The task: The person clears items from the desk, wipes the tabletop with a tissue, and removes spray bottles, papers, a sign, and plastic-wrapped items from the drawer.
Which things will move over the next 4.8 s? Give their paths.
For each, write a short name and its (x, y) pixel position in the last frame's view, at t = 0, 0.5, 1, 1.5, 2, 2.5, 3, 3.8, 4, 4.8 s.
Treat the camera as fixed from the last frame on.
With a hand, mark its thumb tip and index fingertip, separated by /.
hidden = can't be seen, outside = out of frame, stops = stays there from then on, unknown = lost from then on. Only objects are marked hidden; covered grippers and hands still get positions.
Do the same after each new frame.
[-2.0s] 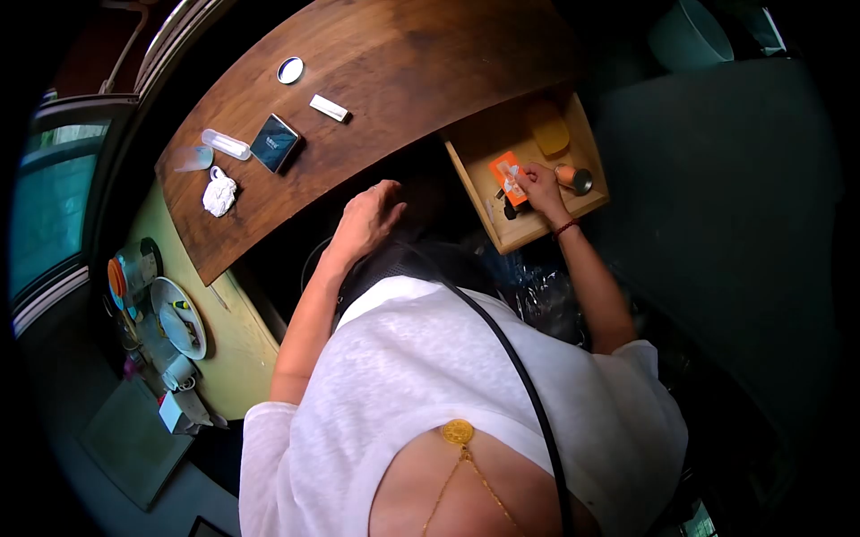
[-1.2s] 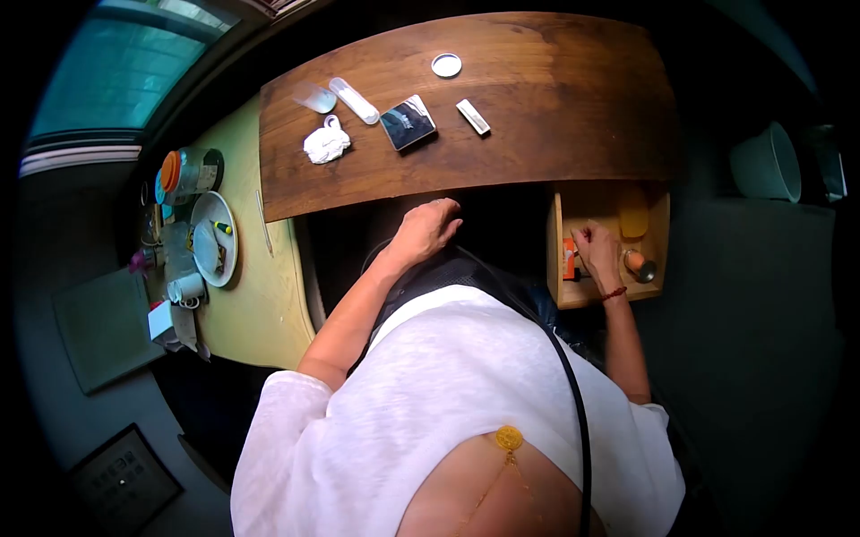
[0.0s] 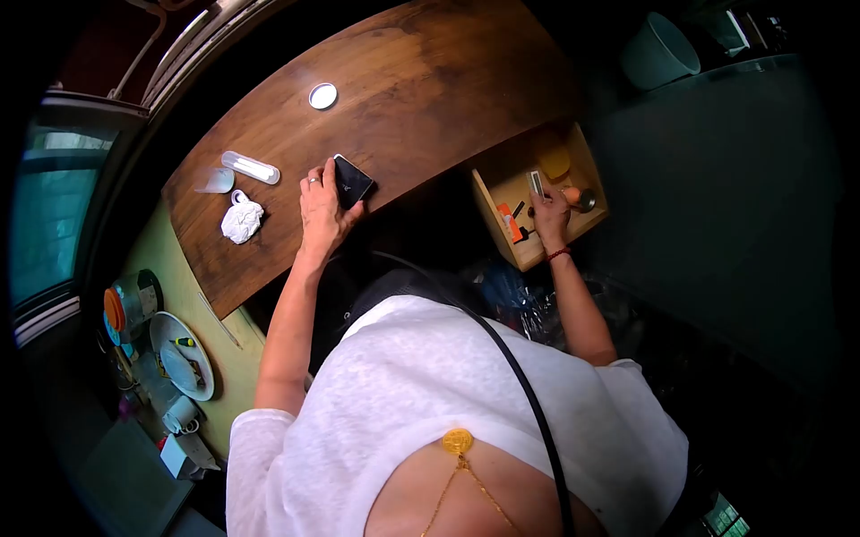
small silver-white rectangular box: (536, 184) (561, 187) stops
flat black box: (351, 181) (388, 188) (517, 187) (531, 183) (532, 188) hidden hidden hidden hidden (536, 195)
long translucent plastic case: (251, 166) (251, 166) (251, 166) (251, 166) (251, 166) (251, 166) (251, 166) (246, 160) (277, 129) (546, 188)
left hand: (355, 205)/(331, 159) (400, 212)/(377, 161) (516, 216)/(518, 156) (437, 232)/(429, 198) (423, 232)/(413, 206) (371, 236)/(360, 222) (249, 247)/(237, 242) (253, 226)/(225, 218) (255, 225)/(228, 219) (261, 220)/(237, 210)
right hand: (532, 191)/(536, 186) (550, 191)/(549, 196) (517, 196)/(511, 189) (537, 187)/(536, 178) (527, 194)/(545, 176) (505, 155)/(505, 141) (321, 120)/(314, 94) (253, 173)/(255, 159) (276, 141)/(277, 138) (547, 211)/(544, 197)

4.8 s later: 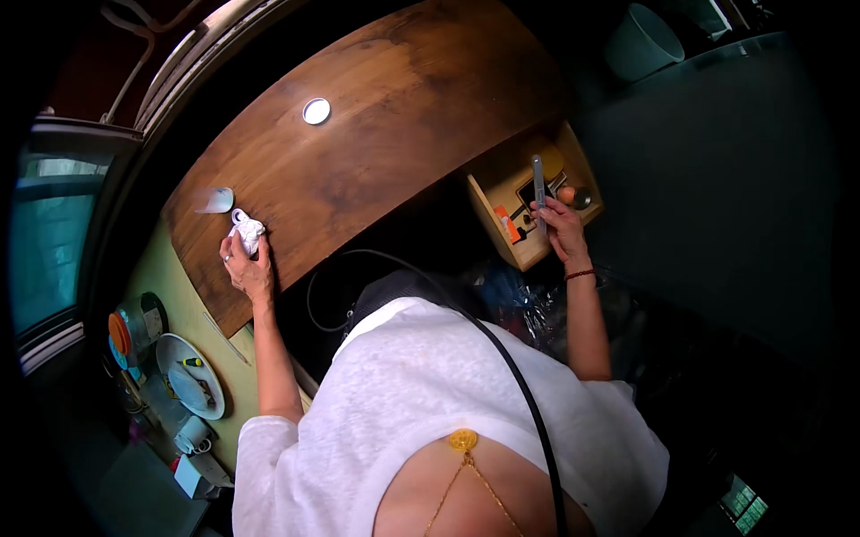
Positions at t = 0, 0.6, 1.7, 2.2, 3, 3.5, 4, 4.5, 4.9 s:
long translucent plastic case: (539, 188) hidden hidden hidden hidden hidden hidden hidden (518, 210)
round metal lid: (316, 111) (316, 111) (316, 111) (311, 114) (280, 208) (253, 215) (264, 213) (294, 207) (388, 227)
small clear plastic jar: (215, 200) (215, 200) (215, 200) (215, 200) (211, 204) (191, 262) (223, 253) (238, 251) (327, 233)
coiled white cable: (239, 217) (239, 217) (239, 217) (239, 217) (239, 217) (239, 217) (243, 219) (268, 222) (350, 237)
left hand: (262, 237)/(239, 229) (262, 237)/(241, 228) (258, 241)/(234, 235) (239, 258)/(230, 246) (216, 210)/(195, 201) (194, 265)/(189, 262) (230, 263)/(218, 250) (242, 261)/(222, 247) (325, 249)/(308, 220)
right hand: (541, 210)/(538, 196) (520, 162)/(525, 153) (376, 145)/(373, 128) (299, 124)/(298, 106) (265, 226)/(262, 203) (237, 235)/(239, 206) (253, 228)/(254, 215) (271, 225)/(273, 222) (364, 239)/(359, 233)

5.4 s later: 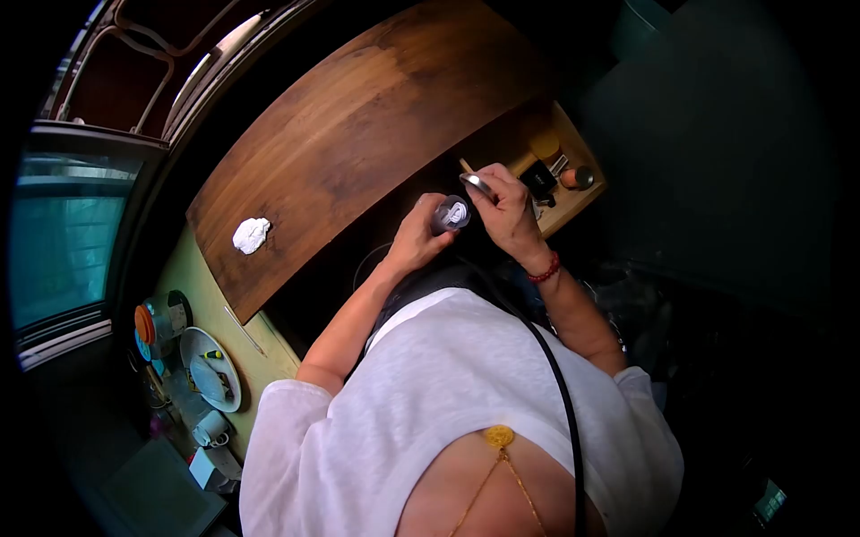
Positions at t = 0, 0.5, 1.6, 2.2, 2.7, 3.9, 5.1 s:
crumpled white tissue: (251, 235) (251, 235) (251, 235) (251, 235) (251, 235) (244, 348) (253, 342)
round metal lid: (478, 187) (546, 178) (540, 174) hidden hidden hidden hidden
small clear plastic jar: (450, 215) (451, 213) (458, 195) (512, 179) (496, 187) (528, 193) hidden
coiled white cable: (456, 213) (460, 207) (468, 188) (523, 175) hidden hidden hidden
small wooden drawer: (542, 169) (542, 169) (542, 169) (542, 169) (542, 169) (542, 170) (509, 122)
left hand: (454, 233)/(448, 201) (464, 228)/(455, 198) (470, 213)/(461, 186) (460, 214)/(450, 193) (276, 238)/(263, 230) (249, 352)/(246, 353) (258, 340)/(258, 343)
right hand: (472, 189)/(470, 180) (542, 181)/(540, 180) (528, 180)/(536, 170) (517, 186)/(521, 162) (495, 192)/(487, 164) (565, 212)/(562, 217) (485, 135)/(489, 131)

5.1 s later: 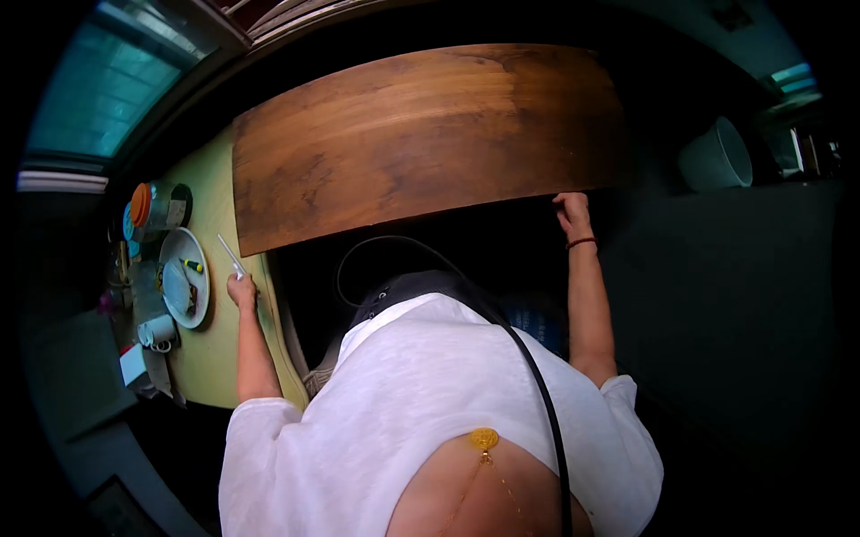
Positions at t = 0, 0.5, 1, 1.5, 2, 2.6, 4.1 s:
crumpled white tissue: (241, 274) (283, 276) (241, 293) (201, 352) (167, 297) (191, 279) (191, 279)
thin metal stick: (231, 255) (259, 256) (218, 289) (186, 301) (191, 302) stops
left hand: (247, 274)/(245, 277) (284, 266)/(285, 257) (241, 287)/(247, 282) (200, 350)/(199, 345) (174, 297)/(171, 292) (212, 281)/(208, 272) (290, 315)/(260, 301)
right hand: (556, 196)/(561, 195) (392, 244)/(387, 248) (242, 297)/(246, 290) (200, 302)/(204, 300) (232, 304)/(238, 305) (397, 284)/(397, 284) (386, 299)/(390, 290)

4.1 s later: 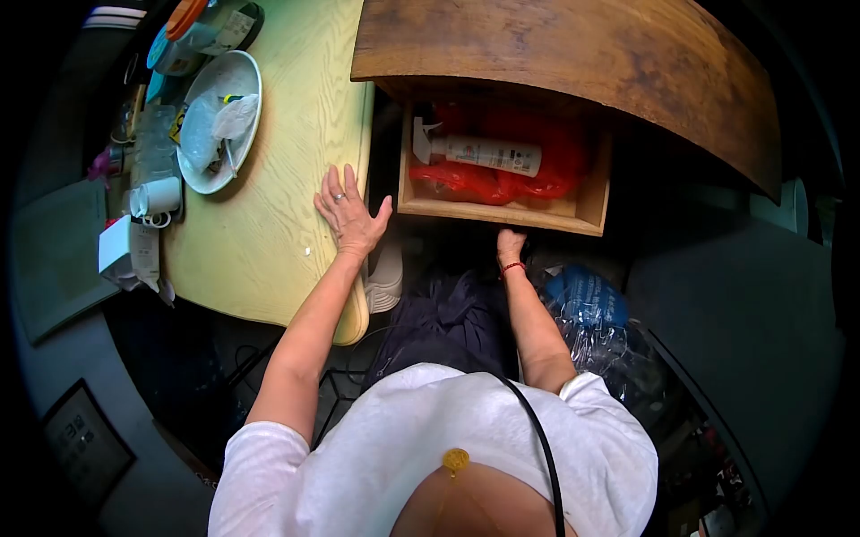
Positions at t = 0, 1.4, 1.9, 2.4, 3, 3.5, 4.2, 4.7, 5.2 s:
white spray bottle: (481, 152) (649, 176) (655, 141) (659, 136) (648, 134) (651, 139) (648, 89) outside outside
red plastic bag: (504, 168) (504, 168) (504, 168) (504, 168) (504, 168) (504, 168) (504, 168) (504, 168) (513, 138)
left hand: (388, 200)/(348, 166) (619, 252)/(614, 234) (673, 265)/(656, 216) (653, 282)/(642, 216) (623, 267)/(619, 206) (616, 271)/(625, 216) (637, 185)/(616, 127) outside (439, 55)/(406, 27)
right hand: (503, 218)/(510, 208) (689, 237)/(639, 154) (709, 180)/(661, 139) (703, 164)/(651, 132) (684, 164)/(634, 127) (674, 166)/(627, 134) (661, 159)/(640, 108) (555, 165)/(566, 173) (544, 175)/(551, 163)

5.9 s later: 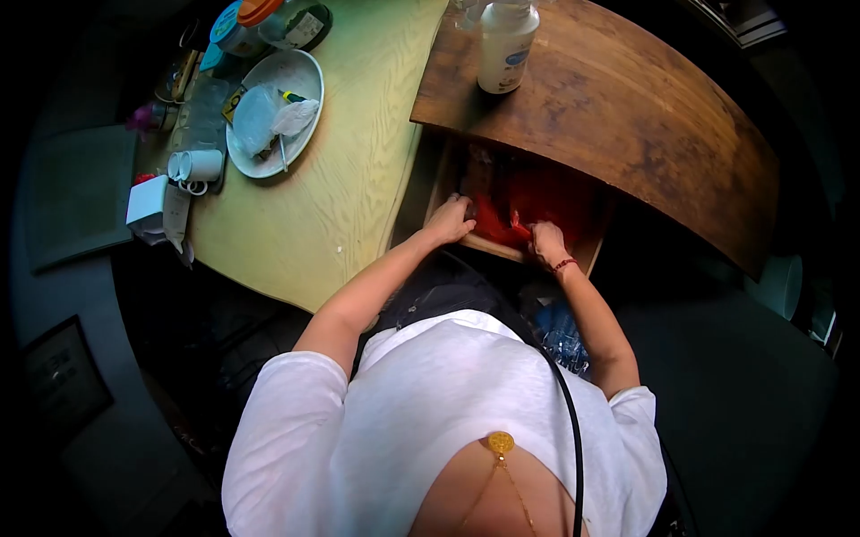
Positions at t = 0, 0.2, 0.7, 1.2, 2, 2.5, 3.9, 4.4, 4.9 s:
red plastic bag: (531, 205) (544, 221) (592, 272) (634, 312) (664, 304) (678, 362) (703, 258) (717, 227) (749, 285)
left hand: (472, 221)/(468, 203) (484, 238)/(484, 216) (529, 225)/(541, 196) (590, 212)/(593, 209) (650, 338)/(660, 332) (684, 373)/(693, 368) (638, 198)/(607, 142) (605, 140)/(618, 117) (605, 144)/(609, 119)
right hand: (533, 241)/(531, 233) (566, 277)/(568, 267) (613, 327)/(613, 323) (640, 323)/(639, 313) (591, 294)/(589, 279) (605, 294)/(602, 276) (660, 152)/(661, 125) (673, 152)/(656, 129) (686, 250)/(666, 222)

